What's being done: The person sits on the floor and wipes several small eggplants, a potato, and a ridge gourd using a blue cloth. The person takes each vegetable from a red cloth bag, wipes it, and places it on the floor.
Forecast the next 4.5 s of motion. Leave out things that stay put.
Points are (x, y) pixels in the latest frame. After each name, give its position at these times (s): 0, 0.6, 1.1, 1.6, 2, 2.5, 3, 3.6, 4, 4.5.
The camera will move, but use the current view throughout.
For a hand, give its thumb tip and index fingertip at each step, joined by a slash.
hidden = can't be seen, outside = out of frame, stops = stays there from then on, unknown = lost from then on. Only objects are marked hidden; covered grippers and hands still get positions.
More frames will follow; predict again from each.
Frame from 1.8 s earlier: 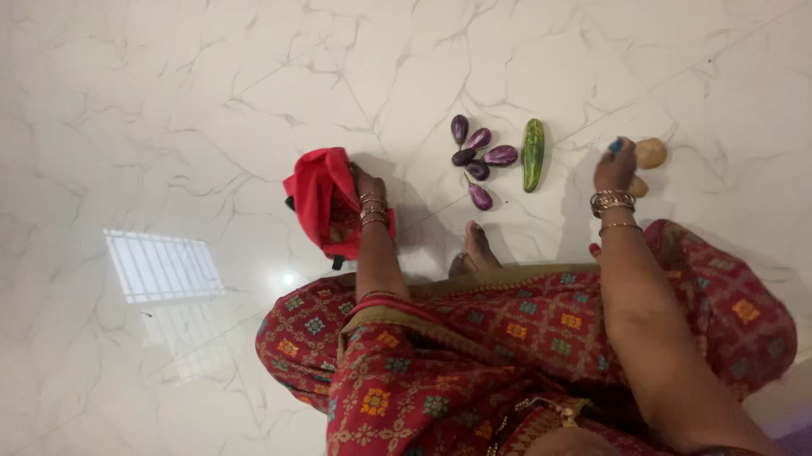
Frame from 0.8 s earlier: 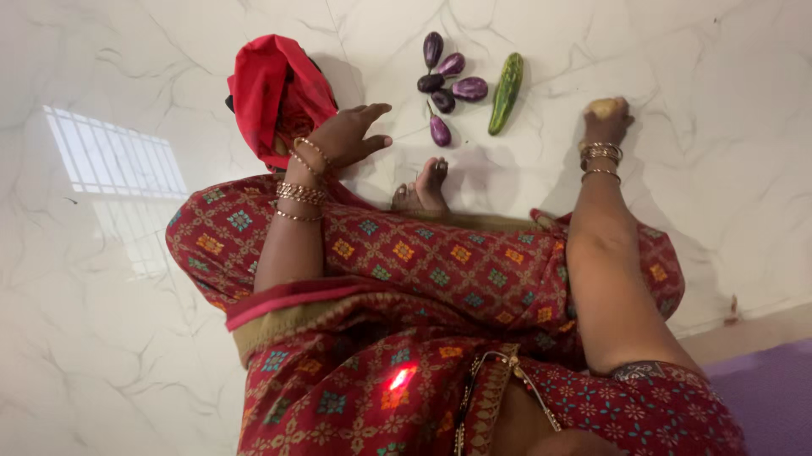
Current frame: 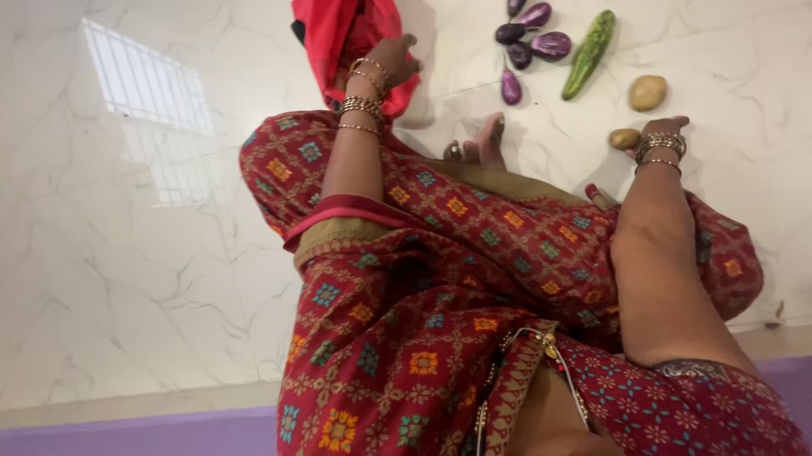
blue cloth: hidden (707, 82) (669, 72) (586, 103) (562, 116) (574, 111) (572, 109) (580, 109) (567, 113) (577, 108)
small potato: (624, 138) (621, 114) stops
left hand: (420, 65)/(413, 39) (353, 35)/(356, 32) (370, 36)/(368, 34) (535, 102)/(535, 103) (540, 108)/(535, 109) (534, 93)/(530, 102) (549, 104)/(539, 105) (537, 97)/(534, 96) (543, 104)/(535, 109) (543, 103)/(539, 101)
right hand: (662, 119)/(685, 120) (760, 30)/(710, 48) (659, 71)/(664, 67) (611, 82)/(585, 81) (549, 117)/(546, 113) (564, 113)/(562, 103) (556, 115)/(556, 106) (566, 110)/(567, 103) (549, 119)/(550, 109) (561, 113)/(565, 105)

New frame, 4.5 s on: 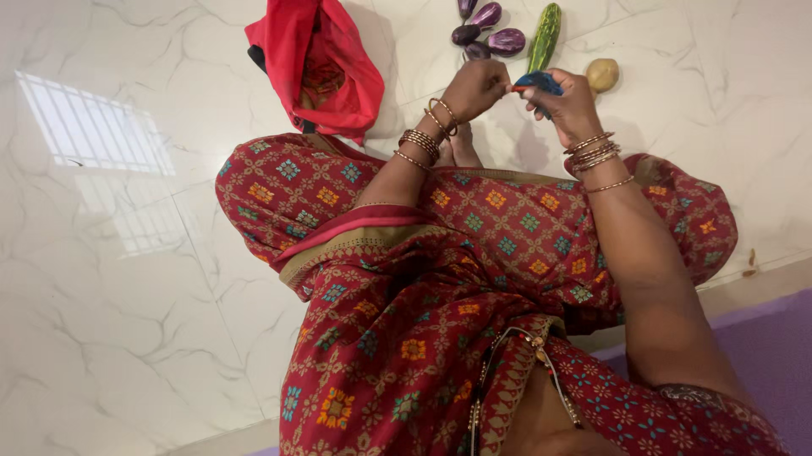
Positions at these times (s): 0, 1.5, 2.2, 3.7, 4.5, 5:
red chili pepper: (524, 89) (525, 81) (526, 80) (522, 86) (519, 81) (517, 74)
left hand: (508, 87)/(504, 86) (513, 79)/(504, 82) (512, 72)/(497, 85) (513, 87)/(508, 82) (507, 81)/(501, 76) (496, 65)/(491, 62)

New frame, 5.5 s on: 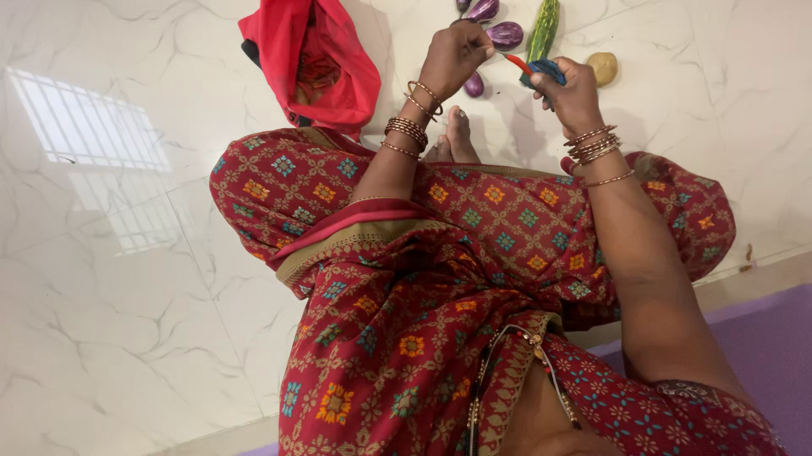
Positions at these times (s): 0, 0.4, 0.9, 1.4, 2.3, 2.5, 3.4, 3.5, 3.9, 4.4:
blue cloth: (544, 73) (550, 75) (542, 99) (538, 115) (549, 97) (548, 98) (563, 82) (564, 74) (541, 68) (537, 66)
red chili pepper: (519, 63) (518, 64) (530, 79) (534, 103) (523, 97) stops
red chili pepper: hidden hidden hidden hidden hidden hidden outside (412, 13) (497, 82) (494, 79)
left hand: (490, 50)/(485, 45) (491, 50)/(484, 46) (510, 69)/(505, 68) (485, 78)/(482, 72) (306, 47)/(309, 52) (312, 58)/(313, 65) (343, 9)/(342, 0) (395, 10)/(401, 2) (489, 91)/(492, 83) (486, 85)/(483, 82)
right hand: (531, 77)/(533, 75) (529, 83)/(541, 79) (527, 89)/(524, 81) (535, 110)/(536, 106) (545, 87)/(544, 87) (542, 90)/(545, 88) (557, 80)/(553, 69) (560, 72)/(558, 60) (537, 70)/(541, 40) (527, 71)/(535, 44)

